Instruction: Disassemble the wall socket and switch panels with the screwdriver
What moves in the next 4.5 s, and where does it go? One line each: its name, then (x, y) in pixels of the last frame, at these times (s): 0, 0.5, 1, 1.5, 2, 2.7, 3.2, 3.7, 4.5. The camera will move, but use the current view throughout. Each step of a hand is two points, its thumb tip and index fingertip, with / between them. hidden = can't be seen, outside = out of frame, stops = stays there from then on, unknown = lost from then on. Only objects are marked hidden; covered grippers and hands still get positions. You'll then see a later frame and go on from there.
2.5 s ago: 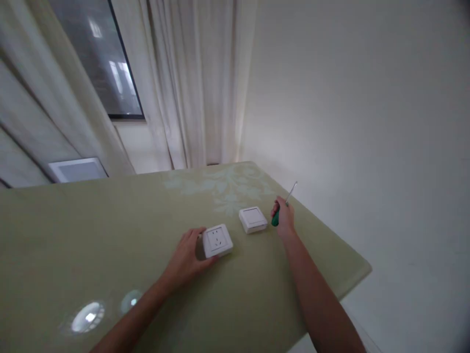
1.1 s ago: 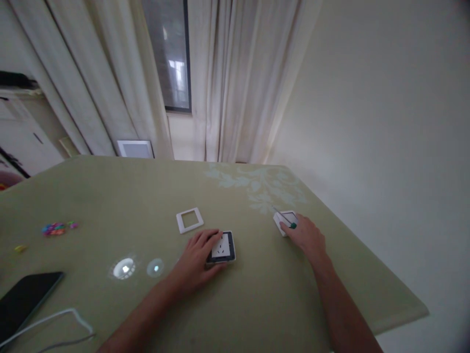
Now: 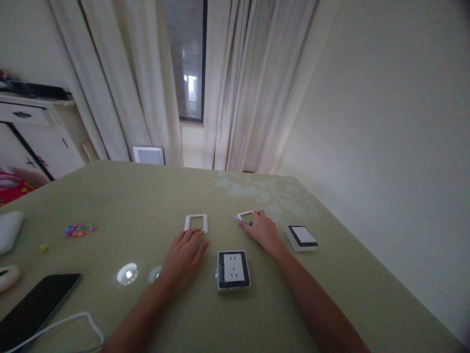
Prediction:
green-handled screwdriver: (245, 222) (255, 219) (251, 229) (246, 229) (244, 230) (247, 234) stops
five-hole wall socket box: (234, 270) (220, 263) (219, 263) (220, 264) (220, 265) (221, 268) stops
left hand: (205, 242)/(207, 235) (218, 277)/(222, 243) (217, 275)/(221, 243) (219, 277)/(222, 244) (218, 279)/(222, 246) (219, 282)/(224, 248) stops
right hand: (241, 220)/(251, 217) (257, 221)/(250, 209) (242, 219)/(247, 213) (245, 225)/(241, 214) (241, 233)/(240, 226) (246, 230)/(245, 229) (244, 236)/(243, 229) (245, 237)/(240, 231) (248, 221)/(248, 223)

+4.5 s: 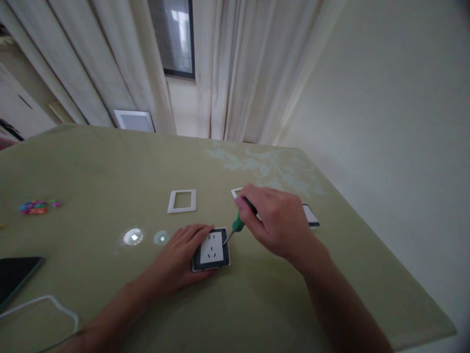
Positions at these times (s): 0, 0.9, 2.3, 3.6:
green-handled screwdriver: (238, 225) (224, 228) (223, 233) (222, 236)
five-hole wall socket box: (211, 249) (220, 254) (221, 254) (222, 258)
left hand: (209, 264)/(216, 230) (216, 276)/(219, 233) (218, 279)/(219, 235) (218, 278)/(224, 240)
right hand: (239, 206)/(239, 206) (235, 219)/(231, 214) (236, 229)/(229, 223) (217, 233)/(224, 232)

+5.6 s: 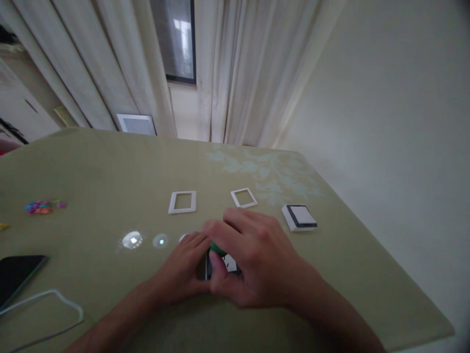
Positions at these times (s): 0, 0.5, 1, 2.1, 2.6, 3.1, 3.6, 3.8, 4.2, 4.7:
green-handled screwdriver: (216, 248) (223, 235) (218, 245) (223, 234) (224, 238) (223, 236) (228, 238) (250, 231) (245, 228) (245, 225)
right hand: (215, 242)/(216, 236) (221, 228)/(223, 229) (214, 247)/(216, 239) (226, 242)/(215, 222) (223, 235)/(221, 226) (222, 240)/(214, 219) (230, 227)/(225, 214) (252, 217)/(242, 201) (243, 216)/(234, 203) (237, 222)/(236, 214)

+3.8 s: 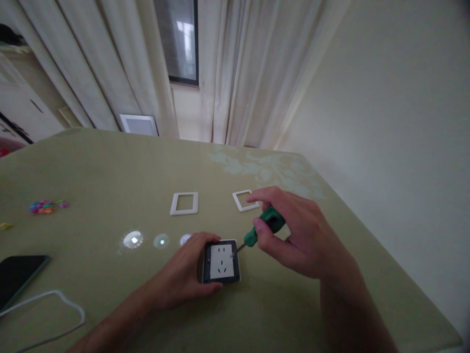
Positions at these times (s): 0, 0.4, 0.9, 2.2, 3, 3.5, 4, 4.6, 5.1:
green-handled screwdriver: (253, 235) (248, 232) (248, 229) (225, 240) (224, 244) (222, 245) (223, 243) (226, 238) (249, 227)
right hand: (256, 222)/(245, 205) (246, 220)/(236, 206) (240, 226)/(239, 218) (229, 228)/(231, 229) (228, 233)/(230, 234) (227, 237)/(226, 237) (228, 243)/(217, 227) (223, 241)/(219, 222) (255, 218)/(252, 213)

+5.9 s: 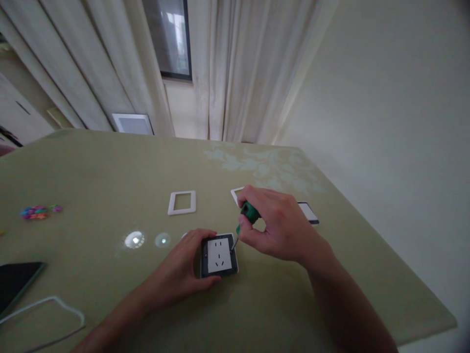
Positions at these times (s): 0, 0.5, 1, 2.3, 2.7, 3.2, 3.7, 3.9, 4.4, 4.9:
green-handled screwdriver: (242, 225) (240, 226) (240, 228) (248, 240) (267, 237) (260, 201) (231, 238) (236, 234) stops
five-hole wall socket box: (219, 255) (219, 255) (218, 256) (221, 259) (221, 258) (215, 251) (216, 249) (221, 246) stops
left hand: (213, 277)/(217, 237) (214, 276)/(217, 237) (214, 276)/(217, 237) (220, 277)/(225, 241) (224, 278)/(224, 241) (219, 256)/(213, 228) (207, 242)/(206, 217) (214, 241)/(211, 219) (216, 243)/(212, 221) (218, 246)/(212, 224)
right hand: (243, 219)/(240, 213) (245, 221)/(238, 214) (245, 225)/(236, 217) (245, 223)/(244, 217) (277, 212)/(273, 211) (269, 215)/(261, 213) (213, 268)/(217, 233) (213, 260)/(217, 233) (220, 252)/(223, 232) (220, 252)/(223, 232)

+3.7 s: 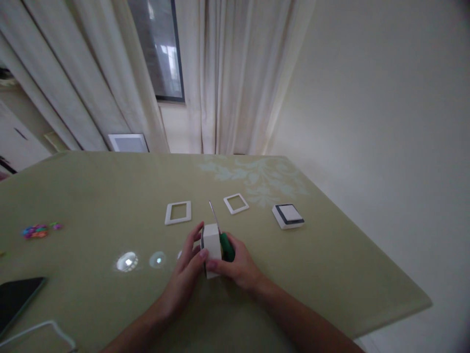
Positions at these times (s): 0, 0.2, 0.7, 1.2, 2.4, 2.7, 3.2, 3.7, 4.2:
green-handled screwdriver: (223, 238) (227, 234) (229, 236) (230, 237) (254, 229) (252, 235) (251, 235) (244, 240) (243, 239)
five-hole wall socket box: (211, 250) (215, 247) (218, 245) (218, 246) (202, 242) stops
left hand: (202, 243)/(201, 223) (208, 242)/(205, 225) (210, 244)/(206, 226) (212, 246)/(207, 229) (201, 253)/(200, 222) stops
right hand: (207, 264)/(211, 236) (207, 257)/(211, 236) (213, 250)/(217, 234) (214, 250)/(217, 235) (261, 226)/(272, 218) (256, 234)/(268, 223) (257, 234)/(267, 224) (257, 247)/(261, 231) (263, 245)/(259, 226)

